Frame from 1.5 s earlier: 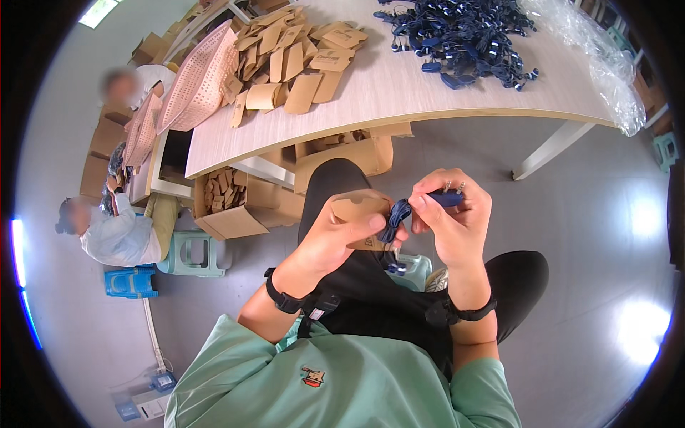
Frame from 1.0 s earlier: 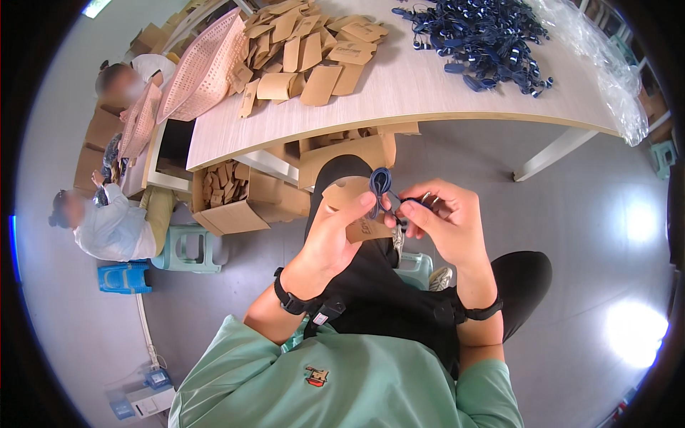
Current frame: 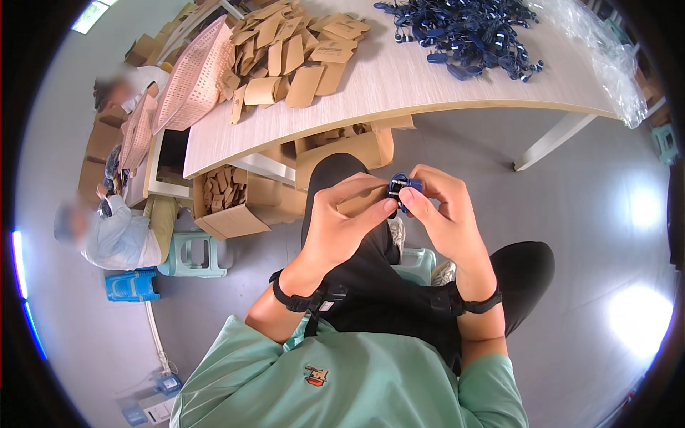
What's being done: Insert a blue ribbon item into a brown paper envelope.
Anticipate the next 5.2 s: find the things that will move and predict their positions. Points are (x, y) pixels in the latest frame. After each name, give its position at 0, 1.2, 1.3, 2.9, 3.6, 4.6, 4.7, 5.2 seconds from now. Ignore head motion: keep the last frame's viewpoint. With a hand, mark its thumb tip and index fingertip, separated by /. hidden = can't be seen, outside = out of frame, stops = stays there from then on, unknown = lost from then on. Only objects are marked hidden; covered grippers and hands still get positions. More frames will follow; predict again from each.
brown paper envelope: (362, 200) (420, 242) (420, 243) (409, 249) (403, 246) (396, 243) (394, 244) (383, 237)
coiled blue cord bundle: (402, 188) (468, 199) (470, 197) (462, 206) (458, 202) (441, 203) (432, 202) (414, 218)
left hand: (391, 203)/(392, 189) (443, 253)/(446, 230) (441, 255)/(446, 233) (406, 235)/(433, 229) (395, 219)/(424, 229) (393, 228)/(391, 220) (395, 232)/(392, 220) (395, 242)/(385, 202)
right hand: (400, 194)/(409, 199) (510, 174)/(463, 185) (511, 172)/(466, 184) (499, 184)/(446, 196) (496, 180)/(442, 189) (465, 184)/(423, 199) (448, 189)/(414, 201) (404, 227)/(393, 214)

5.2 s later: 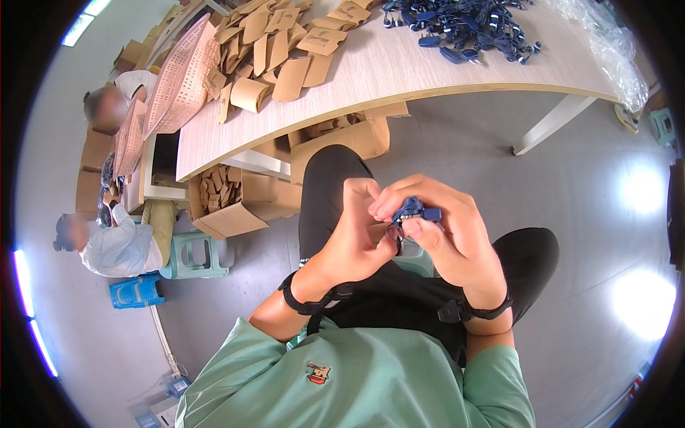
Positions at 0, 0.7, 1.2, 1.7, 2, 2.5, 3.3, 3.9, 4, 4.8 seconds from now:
brown paper envelope: (381, 232) (395, 240) (382, 231) (394, 234) (386, 231) (346, 272) (363, 255) (414, 211) (416, 210) (414, 226)
coiled blue cord bundle: (413, 213) (430, 178) (406, 206) (431, 205) (435, 210) (352, 290) (378, 249) (456, 184) (461, 184) (476, 173)
left hand: (394, 237)/(382, 195) (412, 238)/(423, 228) (397, 230)/(406, 206) (410, 224)/(417, 224) (410, 228)/(418, 227) (373, 276)/(385, 266) (389, 252)/(398, 238) (439, 213)/(441, 207) (442, 213)/(444, 212) (432, 220)/(450, 212)
right hand: (402, 223)/(390, 210) (437, 174)/(411, 176) (400, 214)/(386, 207) (439, 197)/(410, 199) (439, 203)/(410, 200) (346, 297)/(328, 277) (373, 253)/(351, 243) (464, 176)/(432, 178) (471, 175)/(437, 177) (497, 163)/(454, 154)

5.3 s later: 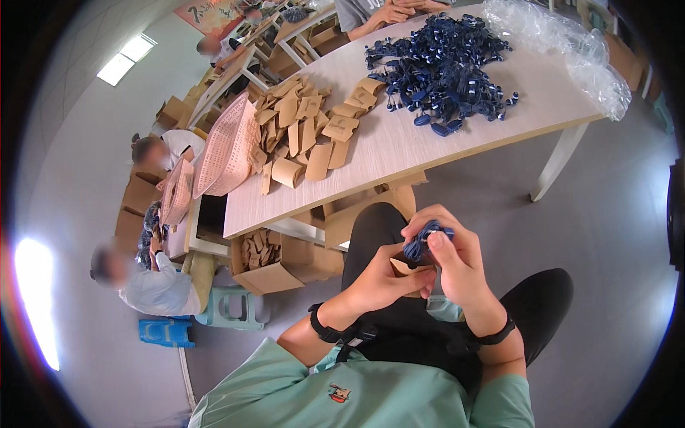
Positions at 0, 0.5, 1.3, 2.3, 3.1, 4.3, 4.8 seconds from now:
brown paper envelope: (410, 273) (404, 263) (380, 207) (374, 155) (380, 140) stops
coiled blue cord bundle: (426, 240) (414, 246) (371, 204) hidden hidden hidden hidden
left hand: (431, 275)/(435, 267) (427, 268)/(431, 247) (409, 219)/(414, 211) (395, 158)/(402, 151) (397, 154)/(387, 125) (393, 143)/(382, 126) (374, 135)/(375, 115)
right hand: (436, 232)/(413, 231) (411, 245)/(394, 244) (386, 216)/(378, 200) (375, 152)/(376, 146) (381, 142)/(387, 119) (385, 132)/(388, 128) (382, 127)/(377, 126)

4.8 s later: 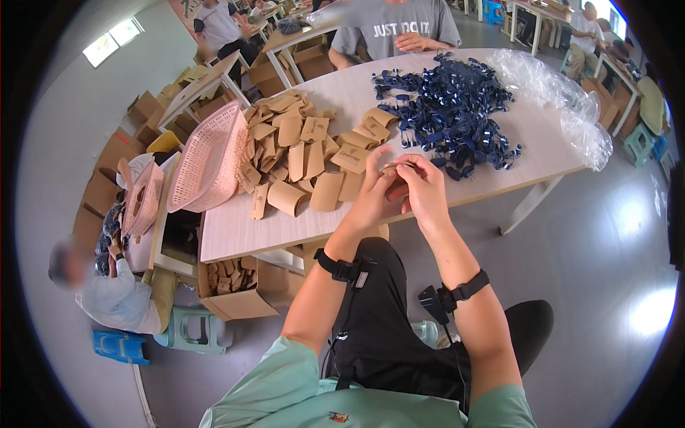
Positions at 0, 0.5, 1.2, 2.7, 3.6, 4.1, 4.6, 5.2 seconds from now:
brown paper envelope: (394, 178) (396, 180) (406, 189) (419, 258) (400, 270) (380, 285) (392, 278) (399, 276)
left hand: (389, 172)/(390, 150) (386, 173)/(404, 161) (403, 207)/(409, 177) (421, 277)/(423, 257) (408, 283)/(408, 266) (389, 303)/(398, 288) (409, 290)/(417, 271) (413, 289)/(423, 274)
right hand: (401, 165)/(394, 162) (405, 166)/(391, 165) (413, 194)/(415, 169) (430, 266)/(435, 265) (409, 274)/(416, 270) (414, 287)/(416, 291) (418, 282)/(421, 274) (420, 280)/(417, 272)

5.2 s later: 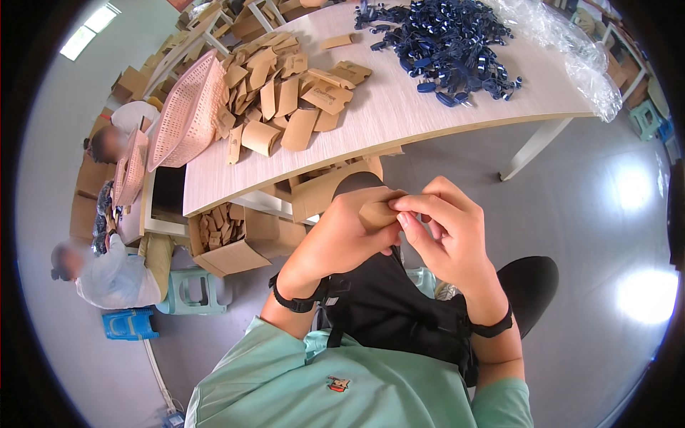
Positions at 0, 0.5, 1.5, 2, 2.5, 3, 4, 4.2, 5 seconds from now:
brown paper envelope: (381, 212) (413, 193) (398, 216) (413, 239) (393, 229) (358, 210) (380, 240) (382, 248) (279, 214)
left hand: (399, 228)/(410, 210) (405, 213)/(414, 150) (413, 216)/(429, 194) (418, 237)/(428, 204) (412, 237)/(420, 210) (361, 197)/(391, 197) (387, 237)/(402, 215) (396, 250)/(405, 225) (258, 198)/(296, 198)
right hand: (405, 216)/(401, 206) (436, 189)/(433, 185) (434, 207)/(443, 194) (445, 217)/(449, 212) (428, 228)/(436, 223) (443, 229)/(447, 222) (411, 227)/(419, 223) (416, 232)/(422, 228) (387, 243)/(387, 243)

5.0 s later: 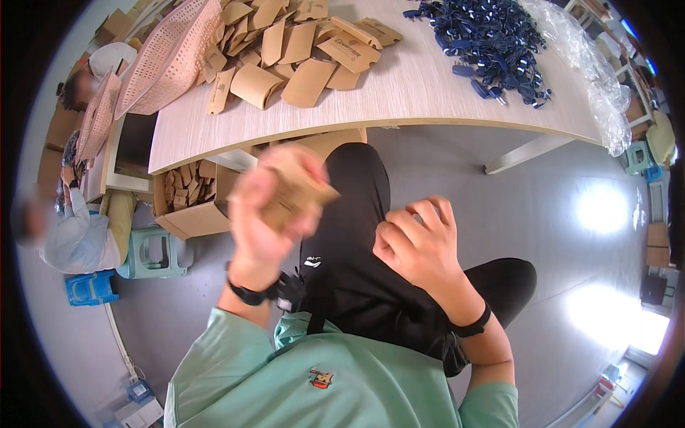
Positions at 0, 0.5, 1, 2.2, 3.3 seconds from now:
brown paper envelope: (293, 190) (196, 98) (181, 116) stops
brown paper envelope: (221, 91) (221, 91) (213, 88) (206, 132) (406, 236)
coiled blue cord bundle: hidden hidden (524, 84) (583, 41) (457, 224)
left hand: (257, 161)/(303, 166) (199, 111)/(191, 96) (219, 96)/(205, 81) (208, 142)/(207, 126) (436, 247)/(439, 228)
right hand: (396, 232)/(399, 232) (467, 193)/(471, 186) (514, 80)/(512, 67) (592, 37)/(582, 30) (448, 239)/(449, 217)

